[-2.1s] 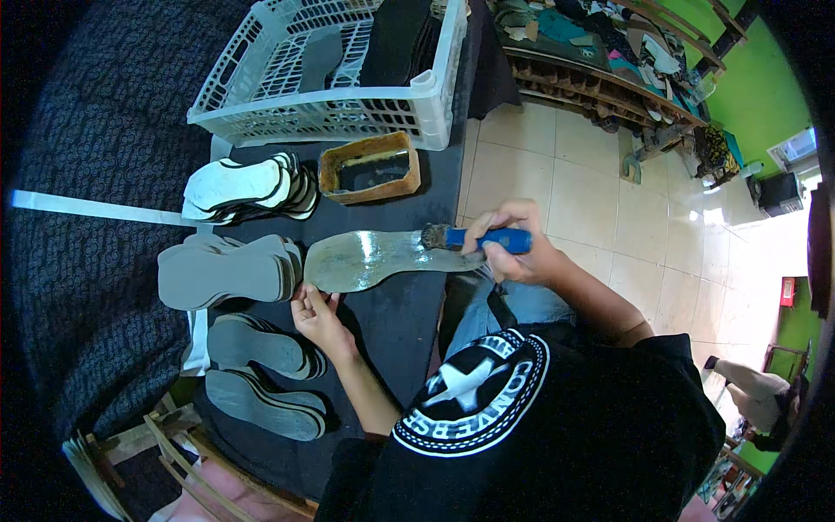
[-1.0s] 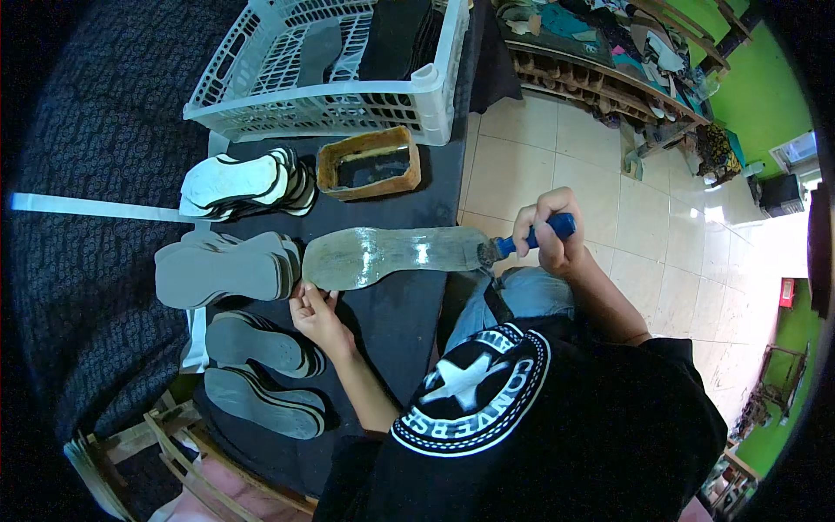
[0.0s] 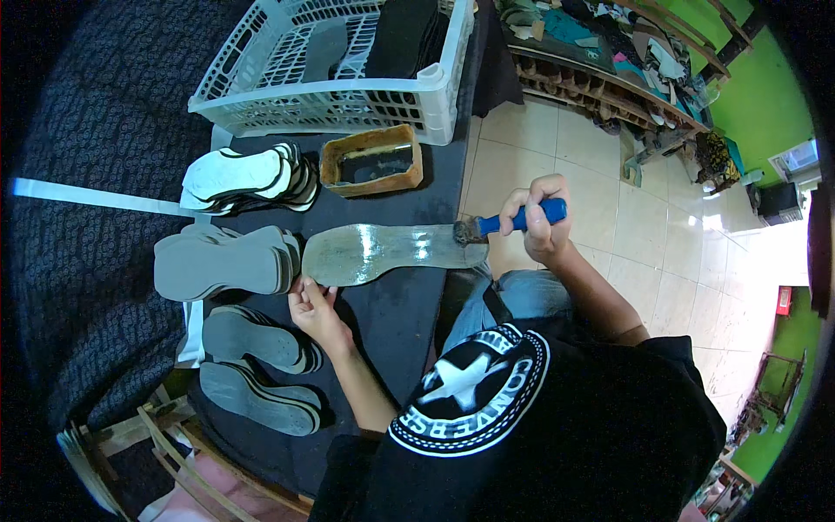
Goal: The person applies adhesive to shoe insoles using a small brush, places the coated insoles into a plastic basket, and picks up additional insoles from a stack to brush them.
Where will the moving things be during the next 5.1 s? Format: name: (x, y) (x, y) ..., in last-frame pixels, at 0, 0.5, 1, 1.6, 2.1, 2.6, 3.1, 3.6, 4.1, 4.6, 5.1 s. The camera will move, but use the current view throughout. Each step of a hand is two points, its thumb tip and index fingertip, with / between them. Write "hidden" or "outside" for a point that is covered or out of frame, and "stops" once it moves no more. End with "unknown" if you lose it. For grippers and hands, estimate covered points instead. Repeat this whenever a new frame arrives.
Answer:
blue-handled glue brush: (509, 222) (533, 206) (393, 142) (402, 151) stops
olive-grey insole: (389, 248) (390, 245) (386, 249) (285, 232) outside outside (349, 44) (351, 55) stops
left hand: (308, 281)/(306, 275) (306, 279)/(307, 274) (310, 288)/(308, 282) (179, 264)/(180, 253) outside outside (339, 9)/(342, 11) outside (222, 85)/(228, 73) (230, 397)/(215, 394) (253, 401)/(240, 402)
right hand: (534, 210)/(538, 198) (552, 190)/(554, 181) (395, 145)/(404, 125) (421, 148)/(420, 120) (463, 117)/(458, 97) (457, 27)/(446, 31) outside outside (342, 98)/(335, 85) (286, 368)/(277, 351) (315, 427)/(276, 399)

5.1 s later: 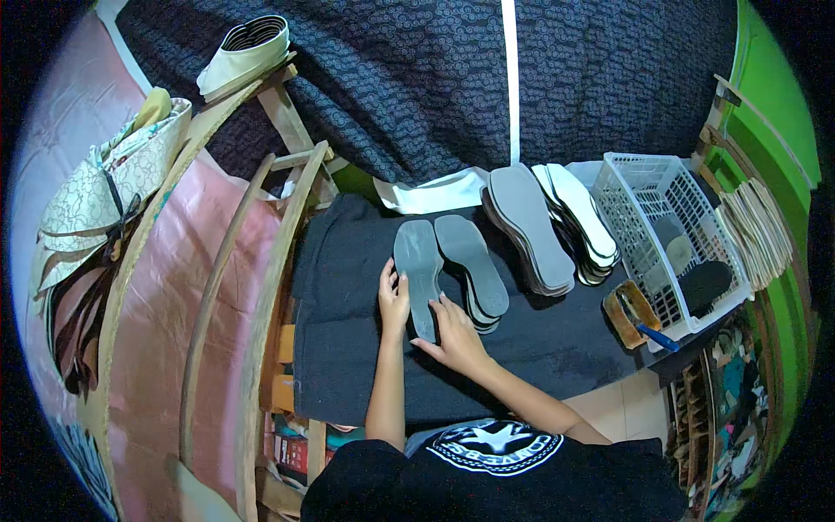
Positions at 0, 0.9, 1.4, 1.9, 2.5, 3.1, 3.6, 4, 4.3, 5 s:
blue-handled glue brush: (650, 331) (650, 331) (650, 331) (647, 327) (655, 325) (660, 324) (656, 329) (658, 331) (659, 332) (621, 346)
dark grey insole: (420, 279) (534, 330) (571, 357) (581, 351) stops
left hand: (405, 276)/(392, 261) (477, 304)/(498, 301) (525, 320)/(540, 326) (542, 316)/(551, 314) (544, 314)/(547, 303) (545, 314)/(551, 305) (545, 313)/(547, 300) (543, 313)/(545, 304) (543, 312)/(547, 308) (542, 314)/(545, 317)
right hand: (419, 343)/(436, 303) (578, 381)/(579, 343) (651, 374)/(676, 368) (652, 339)/(660, 333) (663, 330)/(669, 322) (666, 332)/(670, 325) (663, 342)/(668, 337) unknown

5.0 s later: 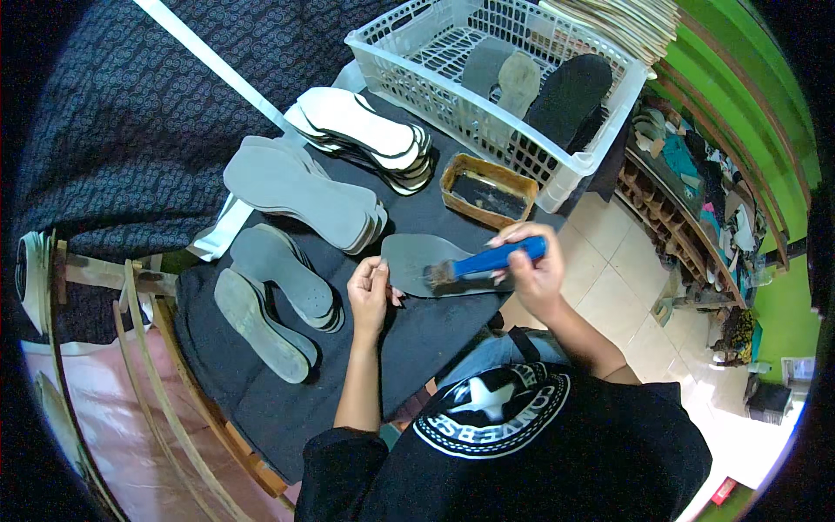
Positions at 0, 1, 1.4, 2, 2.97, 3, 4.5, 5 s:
blue-handled glue brush: (483, 262) (480, 270) (491, 270) (455, 264) (468, 263) (460, 263) (460, 265) (451, 254)
right hand: (512, 255)/(516, 237) (479, 267)/(492, 249) (492, 257)/(503, 246) (469, 266)/(481, 246) (471, 263)/(482, 246) (466, 264)/(477, 246) (445, 277)/(454, 259) (437, 270)/(445, 250)

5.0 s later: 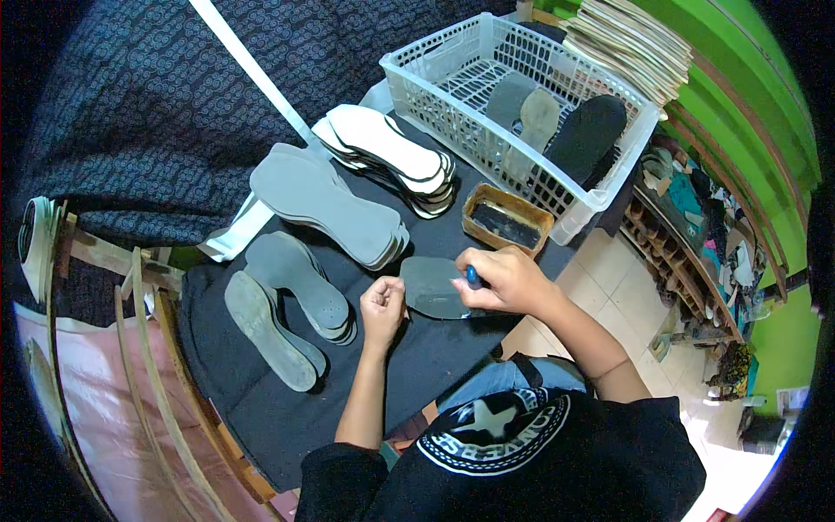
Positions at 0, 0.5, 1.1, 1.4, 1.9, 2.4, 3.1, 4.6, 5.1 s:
blue-handled glue brush: (471, 277) (473, 269) (474, 270) (470, 261) (482, 268) (457, 260) (473, 256) (472, 269) (475, 270)
left hand: (401, 282)/(405, 287) (402, 281)/(405, 285) (401, 281)/(405, 286) (401, 282)/(405, 286) (400, 282)/(404, 288) (403, 285)/(405, 290) (403, 284)/(406, 289) (406, 282)/(400, 304) (409, 285)/(412, 295)
right hand: (457, 291)/(466, 273) (451, 280)/(463, 260) (460, 270)/(472, 250) (453, 272)/(465, 249) (470, 267)/(487, 245) (445, 260)/(457, 241) (454, 258)/(464, 240) (456, 259)/(481, 261) (465, 260)/(489, 264)

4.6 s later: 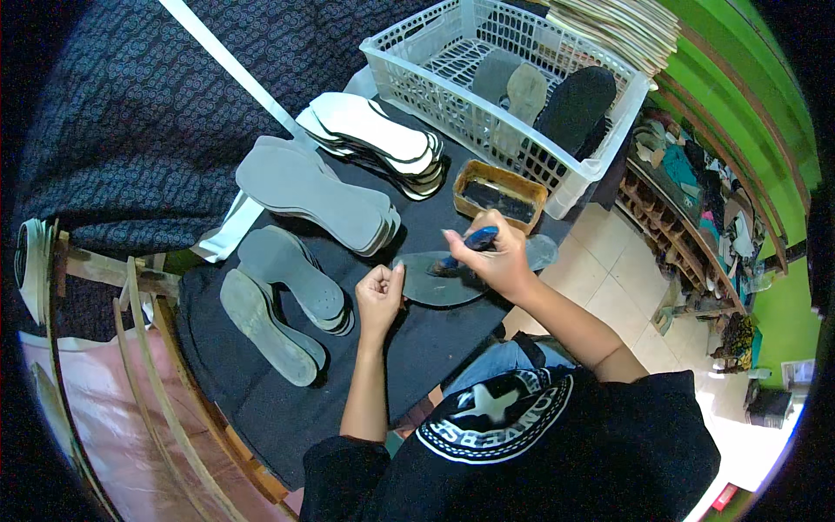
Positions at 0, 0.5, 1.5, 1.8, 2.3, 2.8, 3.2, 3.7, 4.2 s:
blue-handled glue brush: (465, 249) (468, 250) (463, 256) (450, 255) (452, 246) (444, 259) (454, 268) (485, 284) (517, 247)
right hand: (448, 240)/(474, 240) (458, 240)/(482, 243) (452, 242)/(476, 251) (442, 240)/(466, 246) (441, 235)/(464, 242) (437, 251)/(458, 252) (444, 263)/(467, 261) (475, 299)/(478, 278) (498, 258)/(504, 236)

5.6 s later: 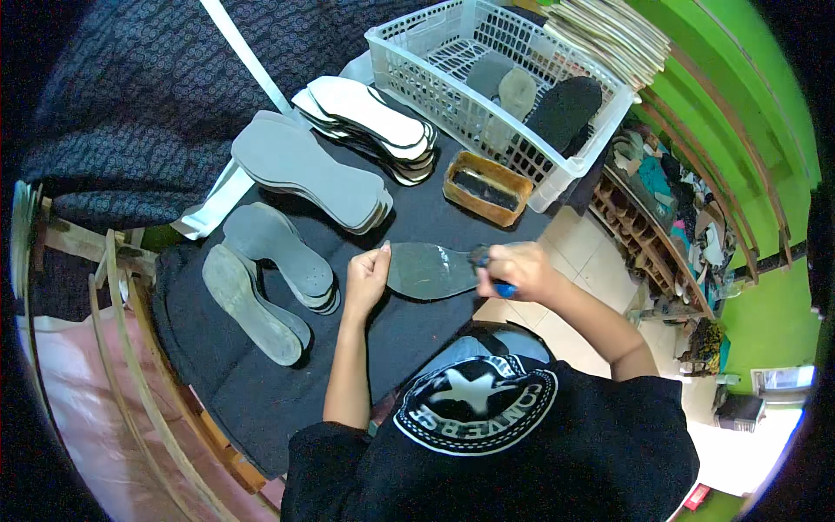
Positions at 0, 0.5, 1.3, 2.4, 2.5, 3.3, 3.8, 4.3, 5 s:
blue-handled glue brush: (493, 274) (513, 263) (515, 251) (565, 238) (561, 240) (559, 254) (518, 186) (530, 183) (542, 201)
right hand: (482, 274)/(491, 269) (507, 256)/(524, 256) (522, 236)/(540, 238) (570, 222)/(583, 229) (570, 224)/(583, 231) (569, 239)/(584, 247) (518, 176)/(535, 180) (529, 178)/(545, 184) (547, 190)/(561, 198)

